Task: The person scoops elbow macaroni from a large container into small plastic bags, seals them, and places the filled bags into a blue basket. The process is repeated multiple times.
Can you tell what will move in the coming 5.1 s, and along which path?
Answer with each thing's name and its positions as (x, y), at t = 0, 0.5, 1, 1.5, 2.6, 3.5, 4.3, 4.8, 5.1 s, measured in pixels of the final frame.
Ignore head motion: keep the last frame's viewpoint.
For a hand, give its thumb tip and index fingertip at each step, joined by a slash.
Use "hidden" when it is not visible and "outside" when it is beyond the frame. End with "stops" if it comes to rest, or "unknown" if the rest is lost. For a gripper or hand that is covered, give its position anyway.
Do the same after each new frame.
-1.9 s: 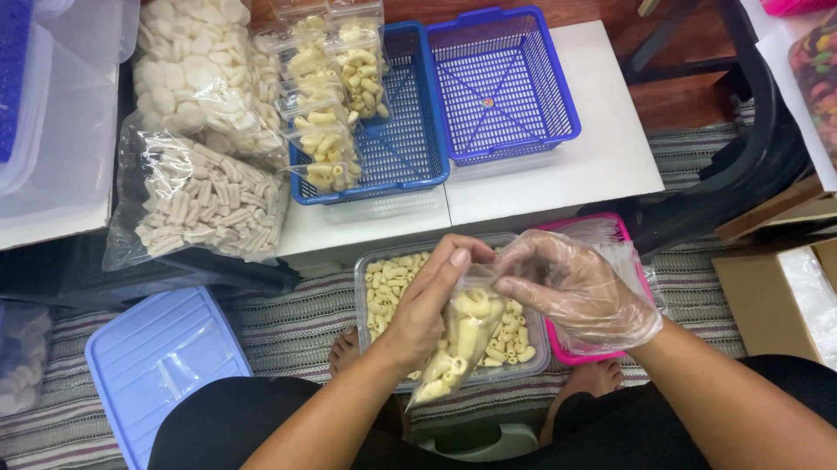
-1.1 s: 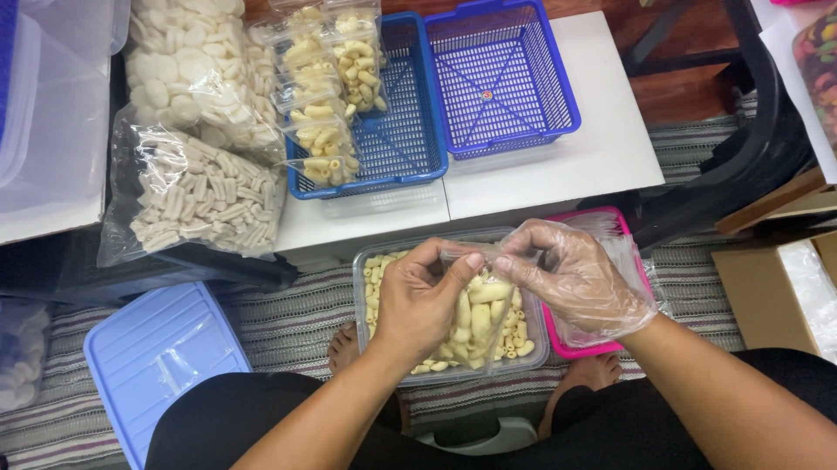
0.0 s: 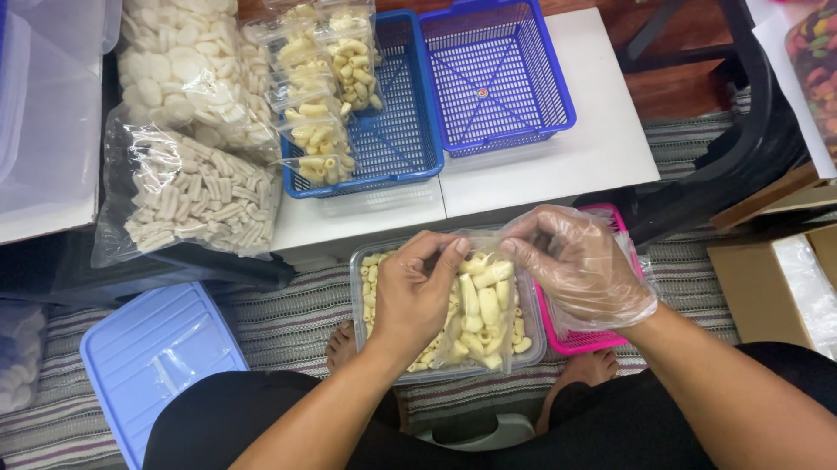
small zip bag of macaroni: (480, 304) (482, 299) (493, 313) (486, 315) (482, 293) (475, 304) (470, 293) (483, 261) (479, 253)
left hand: (466, 240)/(472, 253) (459, 239)/(455, 252) (475, 255)/(477, 247) (481, 259)/(480, 255) (454, 237)/(465, 246) (483, 257)/(488, 255) (465, 239)/(467, 256) (470, 265)/(471, 263) (471, 270)/(465, 280)
right hand: (495, 244)/(494, 240) (502, 237)/(508, 242) (487, 259)/(488, 257) (480, 268)/(486, 268) (507, 236)/(514, 259) (491, 259)/(490, 249) (498, 251)/(511, 267) (507, 254)/(506, 252) (510, 259)/(515, 261)

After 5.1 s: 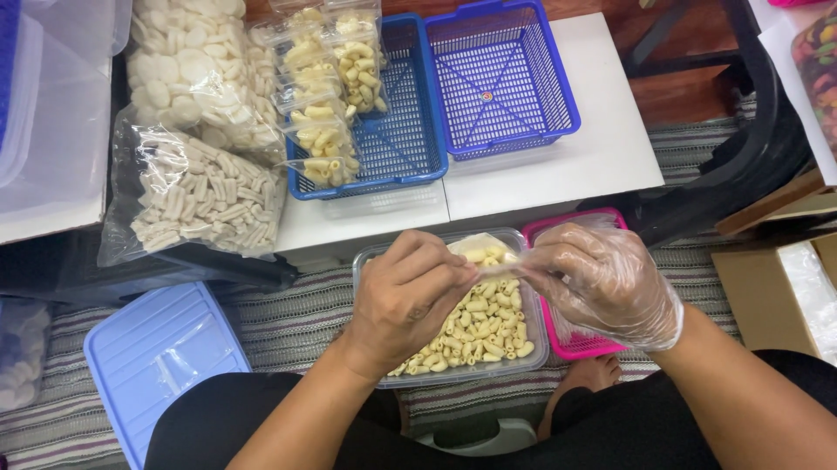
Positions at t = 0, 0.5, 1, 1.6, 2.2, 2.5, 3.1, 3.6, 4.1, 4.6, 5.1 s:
small zip bag of macaroni: (484, 256) (479, 311) (496, 320) (486, 315) (483, 278) (481, 281) (487, 276) (500, 253) (498, 285) (528, 278) (544, 304)
left hand: (476, 273)/(470, 283) (471, 248)/(474, 257) (483, 259)/(495, 275) (484, 253)/(465, 276) (506, 295)/(490, 271) (510, 285)/(490, 270) (511, 317)/(492, 293) (512, 285)/(492, 261) (474, 267)/(508, 252) (509, 305)/(504, 273) (511, 302)/(497, 328)
right hand: (515, 262)/(520, 264) (512, 261)/(520, 274) (504, 251)/(506, 276) (501, 260)/(514, 279) (512, 228)/(518, 241) (515, 223)/(520, 234) (522, 224)/(526, 233) (573, 198)/(562, 214) (540, 243)/(536, 229) (539, 212)/(535, 216) (550, 207)/(548, 223)

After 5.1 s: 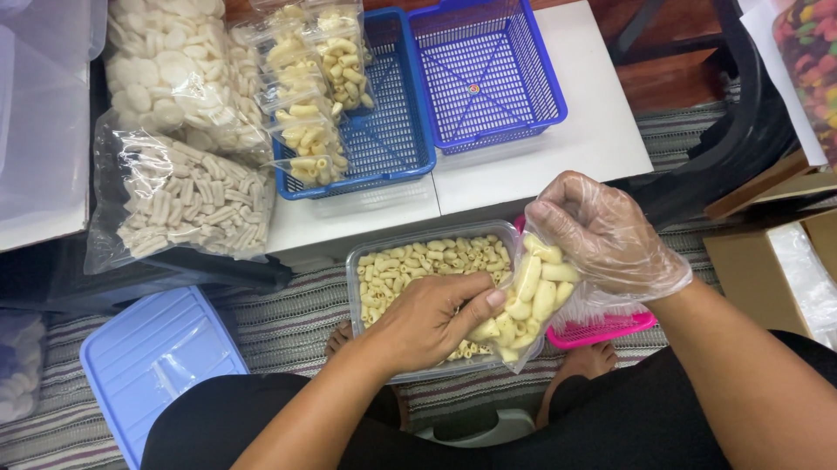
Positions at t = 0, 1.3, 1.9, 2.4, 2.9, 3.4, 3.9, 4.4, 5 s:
small zip bag of macaroni: (531, 295) (522, 290) (514, 287) (514, 294) (516, 295) (509, 289) (499, 284) (497, 281) (486, 282)
left hand: (498, 295)/(486, 321) (513, 308)/(510, 282) (509, 298)/(498, 288) (518, 305)/(510, 282) (526, 307)/(520, 286) (515, 294)/(504, 281) (501, 275)/(506, 288) (512, 298)/(505, 287) (501, 273)/(497, 254)
right hand: (535, 198)/(534, 214) (501, 230)/(504, 240) (491, 236)/(500, 247) (491, 239)/(494, 247) (496, 238)/(500, 248) (501, 238)/(501, 241) (500, 241)/(498, 232) (505, 226)/(502, 217) (495, 251)/(490, 238)

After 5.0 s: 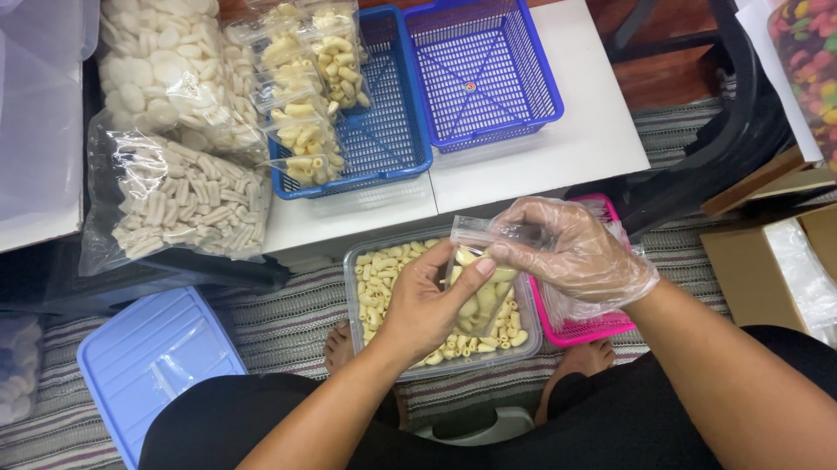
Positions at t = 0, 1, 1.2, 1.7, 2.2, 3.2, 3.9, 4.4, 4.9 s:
small zip bag of macaroni: (483, 281) (466, 282) (461, 275) (461, 273) (468, 274) (471, 286) (452, 321) (477, 269) (479, 264)
left hand: (498, 271)/(493, 253) (459, 235)/(463, 243) (454, 233)/(458, 239) (448, 234)/(443, 240) (460, 252)/(451, 228) (480, 262)/(466, 242) (452, 249)/(491, 271) (487, 284)/(487, 264) (494, 293)/(486, 256)
right hand: (492, 249)/(487, 236) (487, 231)/(498, 238) (491, 230)/(492, 231) (485, 234)/(486, 233) (523, 221)/(505, 226) (485, 234)/(507, 251) (493, 262)/(488, 233) (508, 208)/(506, 182) (492, 227)/(494, 226)

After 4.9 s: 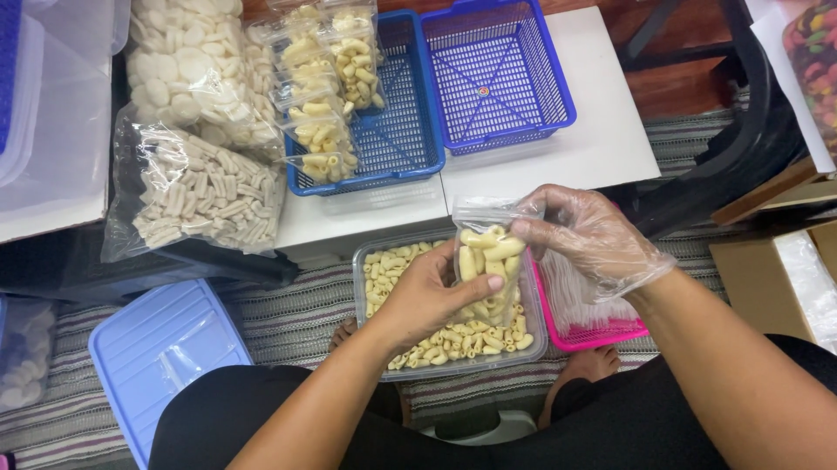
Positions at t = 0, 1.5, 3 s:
small zip bag of macaroni: (489, 265) (350, 74) (362, 86)
left hand: (504, 294)/(496, 258) (353, 237)/(337, 214) (363, 250)/(350, 222)
right hand: (503, 229)/(504, 229) (370, 52)/(367, 52) (376, 71)/(373, 64)

